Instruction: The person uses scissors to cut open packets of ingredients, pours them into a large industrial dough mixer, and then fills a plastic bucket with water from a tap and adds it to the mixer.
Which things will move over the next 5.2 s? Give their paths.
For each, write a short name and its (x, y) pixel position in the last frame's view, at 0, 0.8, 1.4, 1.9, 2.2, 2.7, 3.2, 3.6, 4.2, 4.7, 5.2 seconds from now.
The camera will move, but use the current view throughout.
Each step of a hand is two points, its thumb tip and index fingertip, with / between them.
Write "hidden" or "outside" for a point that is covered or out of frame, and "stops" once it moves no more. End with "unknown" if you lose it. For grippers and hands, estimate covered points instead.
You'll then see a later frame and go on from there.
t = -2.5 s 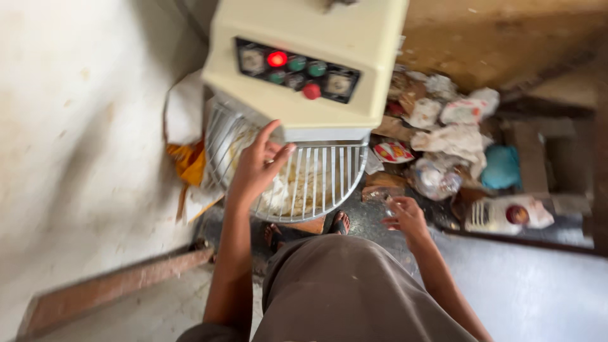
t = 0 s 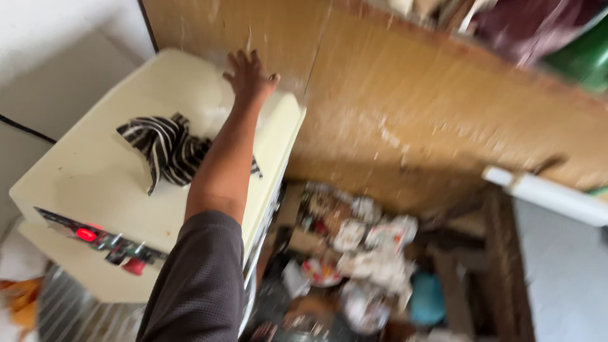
white plastic bucket: hidden hidden (281, 170) (259, 170) (249, 171) (256, 174) (279, 166) (278, 165) (295, 162) (346, 199) (412, 244)
left hand: (278, 73)/(252, 45) (324, 205)/(317, 187) (292, 212)/(286, 203) (253, 160)/(253, 168) (245, 160)/(243, 165) (245, 160)/(244, 163) (269, 157)/(269, 162) (267, 155)/(267, 158) (291, 158)/(280, 155) (319, 197)/(312, 213) (383, 245)/(379, 240)

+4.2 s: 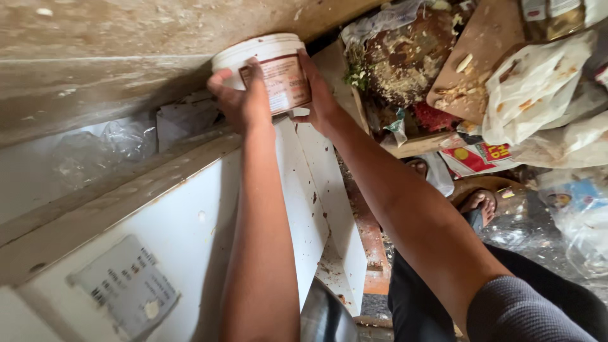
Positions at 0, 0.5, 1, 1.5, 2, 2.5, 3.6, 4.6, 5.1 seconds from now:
white plastic bucket: (265, 76) (484, 242) hidden outside hidden hidden hidden hidden hidden
left hand: (253, 59)/(230, 74) (375, 195)/(385, 197) outside outside outside unknown
right hand: (306, 52)/(293, 65) (522, 256)/(523, 182) outside outside outside unknown

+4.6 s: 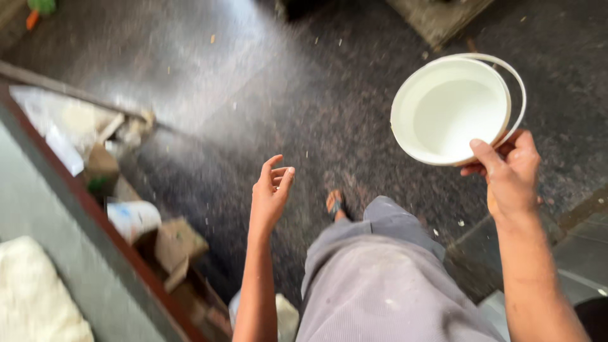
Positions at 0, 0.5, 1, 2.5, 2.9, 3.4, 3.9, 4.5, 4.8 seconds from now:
white plastic bucket: (450, 111) outside outside outside outside outside outside outside outside
left hand: (293, 171)/(281, 157) (316, 6)/outside outside outside outside outside outside outside outside
right hand: (479, 140)/(492, 131) outside outside outside outside outside outside outside outside

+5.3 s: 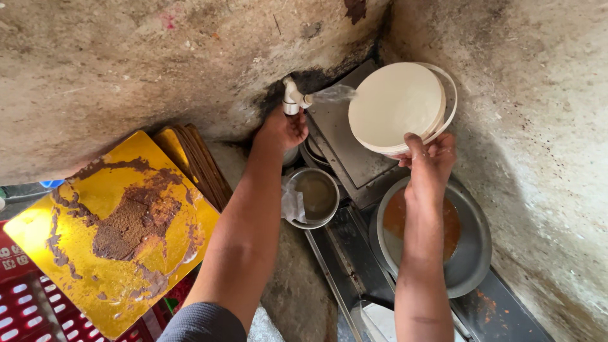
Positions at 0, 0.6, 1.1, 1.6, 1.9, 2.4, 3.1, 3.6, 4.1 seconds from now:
white plastic bucket: (396, 108) (391, 113) (394, 116) (392, 116) (390, 120) (390, 120) (381, 119) (382, 119) (377, 117)
left hand: (287, 101)/(299, 111) (283, 104)/(304, 112) (282, 103)/(304, 111) (282, 102)/(302, 111) (281, 102)/(303, 111) stops
right hand: (411, 135)/(425, 132) (408, 137)/(422, 133) (412, 138)/(426, 138) (411, 138)/(424, 136) (409, 142)/(422, 140) (408, 145)/(421, 144) (401, 144)/(413, 144) stops

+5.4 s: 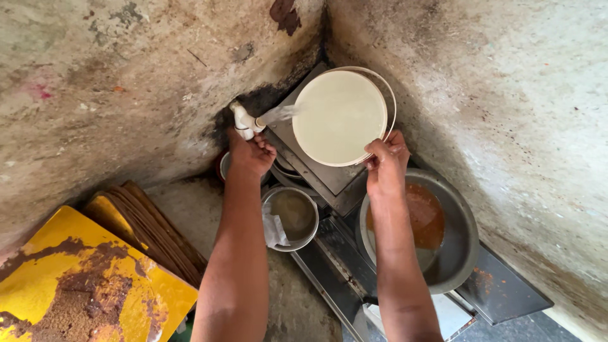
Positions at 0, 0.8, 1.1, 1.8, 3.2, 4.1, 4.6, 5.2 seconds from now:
white plastic bucket: (339, 118) (342, 117) (345, 115) (342, 121) (332, 139) outside outside outside
white plastic tap: (245, 122) (247, 122) (247, 123) (247, 122) (248, 121) (242, 137) (242, 137) hidden
left hand: (227, 127)/(255, 136) (227, 129)/(257, 136) (228, 130)/(256, 138) (228, 132)/(257, 137) (232, 130)/(253, 125) outside/(295, 325) outside outside
right hand: (371, 144)/(383, 144) (372, 142)/(387, 145) (374, 143)/(385, 143) (372, 152)/(381, 151) (365, 165)/(376, 166) outside/(473, 332) outside outside

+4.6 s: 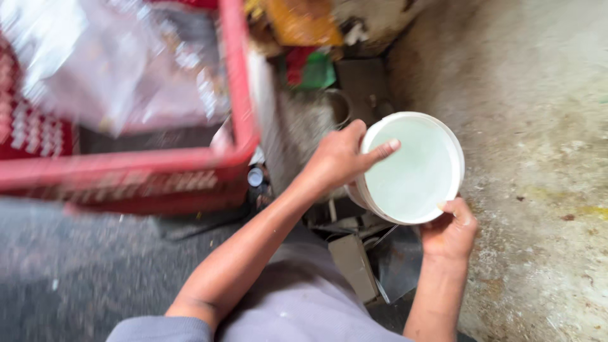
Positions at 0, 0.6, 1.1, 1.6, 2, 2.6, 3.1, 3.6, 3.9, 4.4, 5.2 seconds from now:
white plastic bucket: (409, 168) outside outside outside outside hidden hidden outside outside outside hidden
left hand: (397, 147)/(362, 149) outside outside outside outside unknown
right hand: (445, 202)/(439, 180) outside/(237, 320) outside outside unknown

